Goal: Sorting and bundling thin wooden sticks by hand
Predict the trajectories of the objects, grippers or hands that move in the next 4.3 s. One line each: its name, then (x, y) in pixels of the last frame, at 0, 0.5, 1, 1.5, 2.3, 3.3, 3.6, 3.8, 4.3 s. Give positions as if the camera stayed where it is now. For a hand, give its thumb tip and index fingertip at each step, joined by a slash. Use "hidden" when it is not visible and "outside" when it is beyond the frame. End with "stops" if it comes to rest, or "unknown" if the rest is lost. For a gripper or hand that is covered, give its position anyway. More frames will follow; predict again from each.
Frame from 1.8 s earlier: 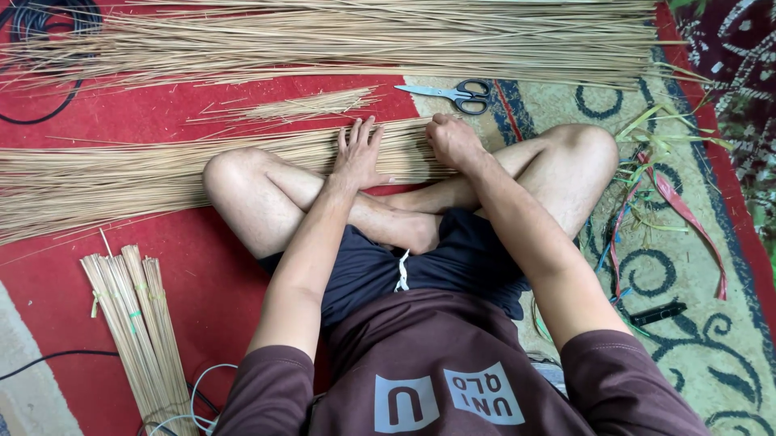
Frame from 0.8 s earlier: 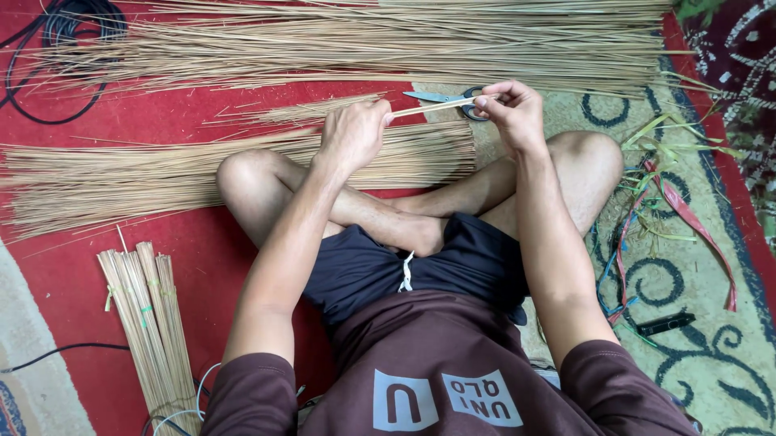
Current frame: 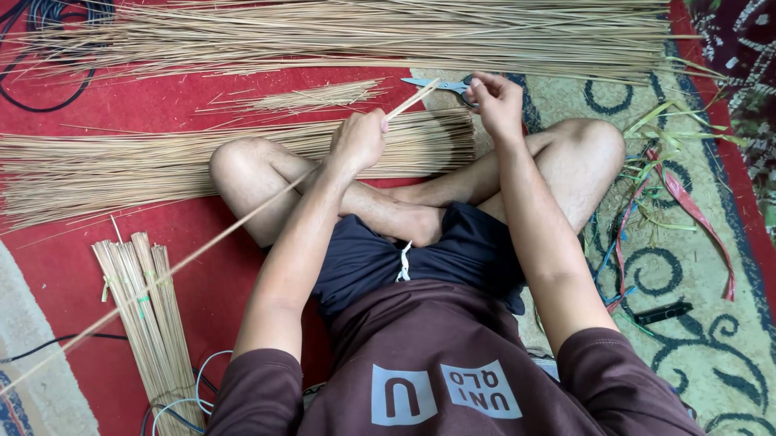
small bunch of long thin wooden sticks: (249, 218) (229, 187) (228, 190) (240, 167) (276, 236) (338, 226) (338, 227) (338, 220) (251, 190)
left hand: (375, 132)/(385, 133) (355, 138)/(360, 137) (355, 137)/(360, 136) (357, 112)/(364, 101) (385, 147)/(398, 151) (412, 142)/(420, 150) (412, 146)/(424, 149) (411, 134)/(416, 151) (398, 161)/(401, 159)
right hand: (474, 80)/(471, 74) (459, 130)/(453, 128) (452, 129)/(450, 126) (447, 110)/(450, 100) (450, 99)/(458, 96) (450, 98)/(460, 86) (449, 95)/(459, 81) (448, 96)/(457, 81) (493, 75)/(433, 90)

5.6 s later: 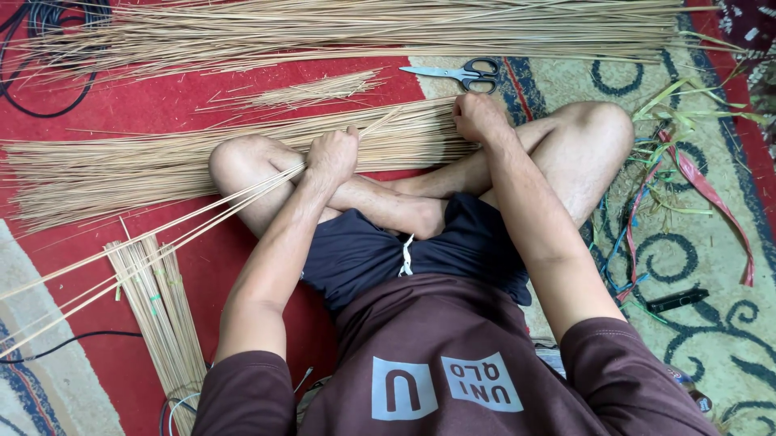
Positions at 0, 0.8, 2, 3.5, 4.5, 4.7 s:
small bunch of long thin wooden sticks: (218, 208) (243, 175) (339, 237) (232, 197) (214, 200) (219, 200)
left hand: (348, 146)/(348, 142) (368, 92)/(369, 86) (415, 125)/(419, 145) (364, 136)/(356, 137) (354, 143)/(349, 144) (351, 142)/(349, 145)
right hand: (455, 121)/(456, 120) (453, 91)/(454, 84) (449, 82)/(456, 66) (471, 63)/(470, 67) (451, 116)/(455, 111) (449, 119)/(450, 116)

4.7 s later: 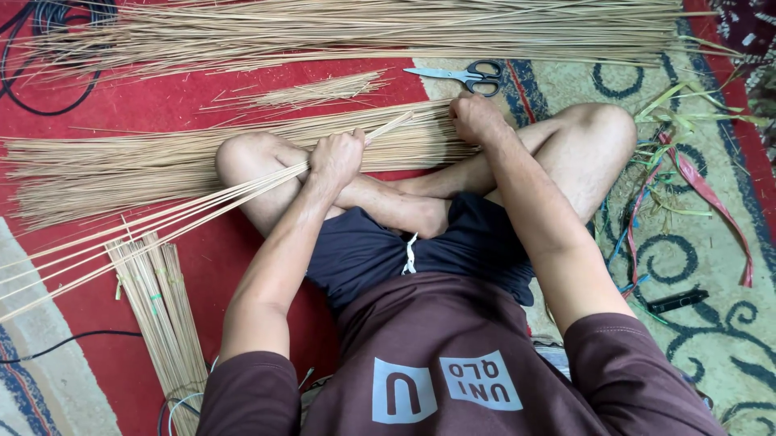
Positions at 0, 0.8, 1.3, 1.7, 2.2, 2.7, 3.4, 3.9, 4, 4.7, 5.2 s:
small bunch of long thin wooden sticks: (224, 199) (242, 190) (260, 159) (261, 223) (327, 244) (354, 272) (337, 237) (268, 240) (257, 217) (232, 167) (242, 189)
left hand: (357, 142)/(354, 144) (369, 106)/(359, 103) (404, 70)/(387, 76) (416, 124)/(408, 125) (413, 152)/(418, 168) (440, 152)/(442, 171) (424, 150)/(426, 170) (421, 156)/(405, 170) (415, 165)/(397, 174) (421, 182)/(406, 178) (422, 180)/(410, 184)
right hand: (453, 121)/(454, 117) (454, 114)/(452, 106) (474, 70)/(476, 62) (487, 92)/(497, 74) (453, 122)/(462, 103) (463, 116)/(468, 95) (456, 119)/(469, 106) (496, 101)/(484, 108) (553, 91)/(507, 93) (434, 197)/(437, 148) (439, 179)/(443, 164)

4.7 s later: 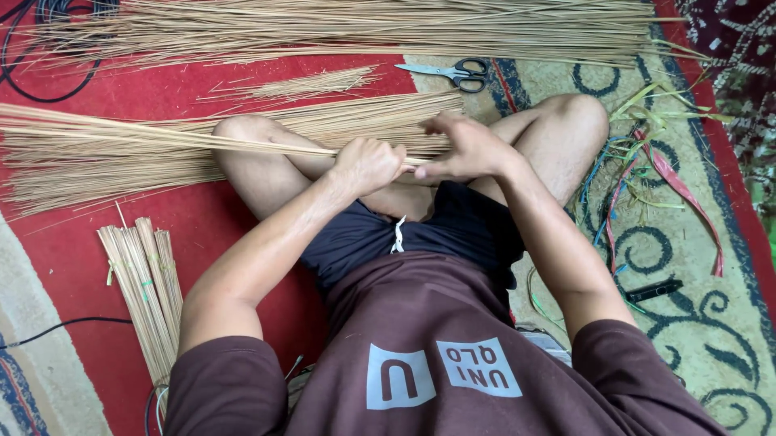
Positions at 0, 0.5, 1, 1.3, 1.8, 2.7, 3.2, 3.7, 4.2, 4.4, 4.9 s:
small bunch of long thin wooden sticks: (224, 144) (233, 168) (242, 198) (236, 178) (233, 175) (215, 195) (215, 195) (212, 196) (215, 196) (217, 190) (234, 156)
left hand: (405, 165)/(392, 162) (407, 162)/(396, 168) (408, 163)/(399, 163) (411, 163)/(397, 162) (397, 155)/(385, 157) (361, 143)/(344, 146) (356, 147)/(346, 150) (355, 147)/(344, 149) (358, 138)/(347, 140) (362, 129)/(352, 131) (385, 82)/(365, 89)
right hand: (417, 177)/(422, 133) (424, 165)/(428, 150) (427, 160)/(445, 151) (427, 165)/(445, 160) (513, 81)/(449, 91) (448, 111)/(441, 103) (445, 133)/(441, 124) (442, 130)/(445, 129) (442, 117)/(445, 114) (451, 114)/(452, 111) (477, 89)/(473, 88)

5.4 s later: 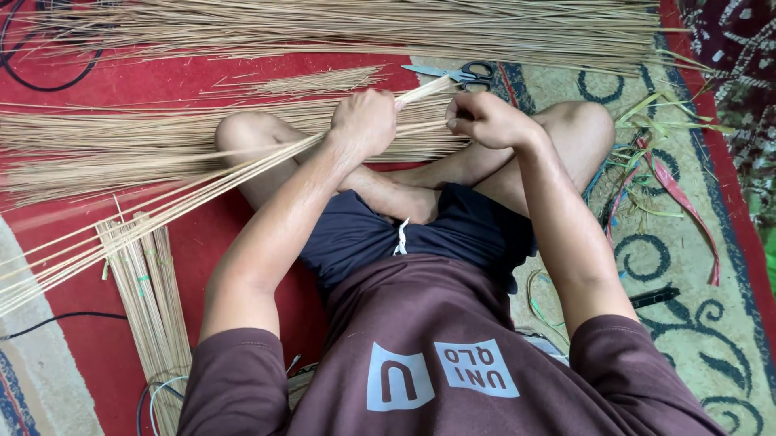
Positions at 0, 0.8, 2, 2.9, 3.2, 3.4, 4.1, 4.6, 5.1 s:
small bunch of long thin wooden sticks: (236, 176) (249, 237) (261, 235) (251, 192) (252, 186) (234, 172) (239, 149) (240, 165) (237, 182)
left hand: (390, 114)/(380, 116) (397, 134)/(390, 145) (416, 132)/(410, 146) (432, 161)/(410, 162) (430, 161)/(408, 160) (411, 162)/(395, 158) (409, 157)/(406, 155) (415, 160)/(402, 164) (400, 155)/(393, 156)
right hand: (451, 125)/(452, 126) (454, 109)/(472, 89) (448, 112)/(462, 93) (523, 70)/(466, 71) (518, 76)/(459, 78) (432, 144)/(434, 103) (426, 161)/(436, 158) (428, 164)/(442, 158) (427, 154)/(431, 132)

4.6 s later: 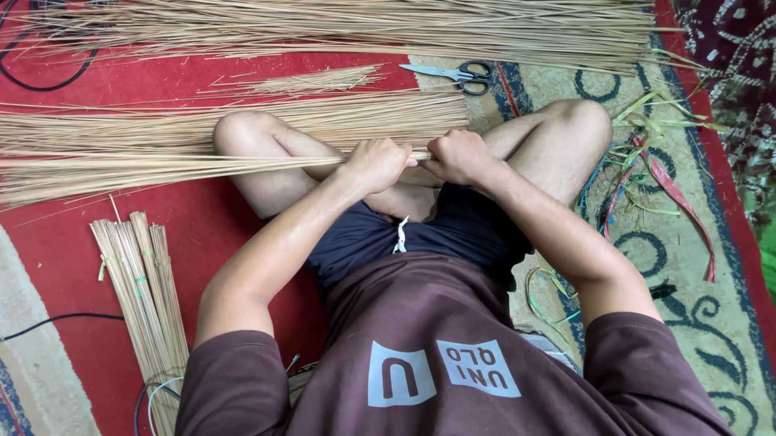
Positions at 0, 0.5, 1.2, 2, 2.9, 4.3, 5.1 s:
small bunch of long thin wooden sticks: (236, 165) (234, 182) (240, 180) (246, 202) (214, 194) (204, 198) (210, 205)
left hand: (413, 160)/(399, 163) (397, 154)/(390, 155) (415, 164)/(410, 163) (413, 162)/(400, 170) (363, 154)/(358, 152) (356, 147)/(346, 147) (363, 119)/(352, 123)
right hand: (425, 163)/(440, 158) (425, 153)/(429, 131) (478, 83)/(421, 108) (434, 159)/(433, 149) (437, 135)/(442, 119) (446, 129)/(447, 127) (452, 111)/(452, 110)

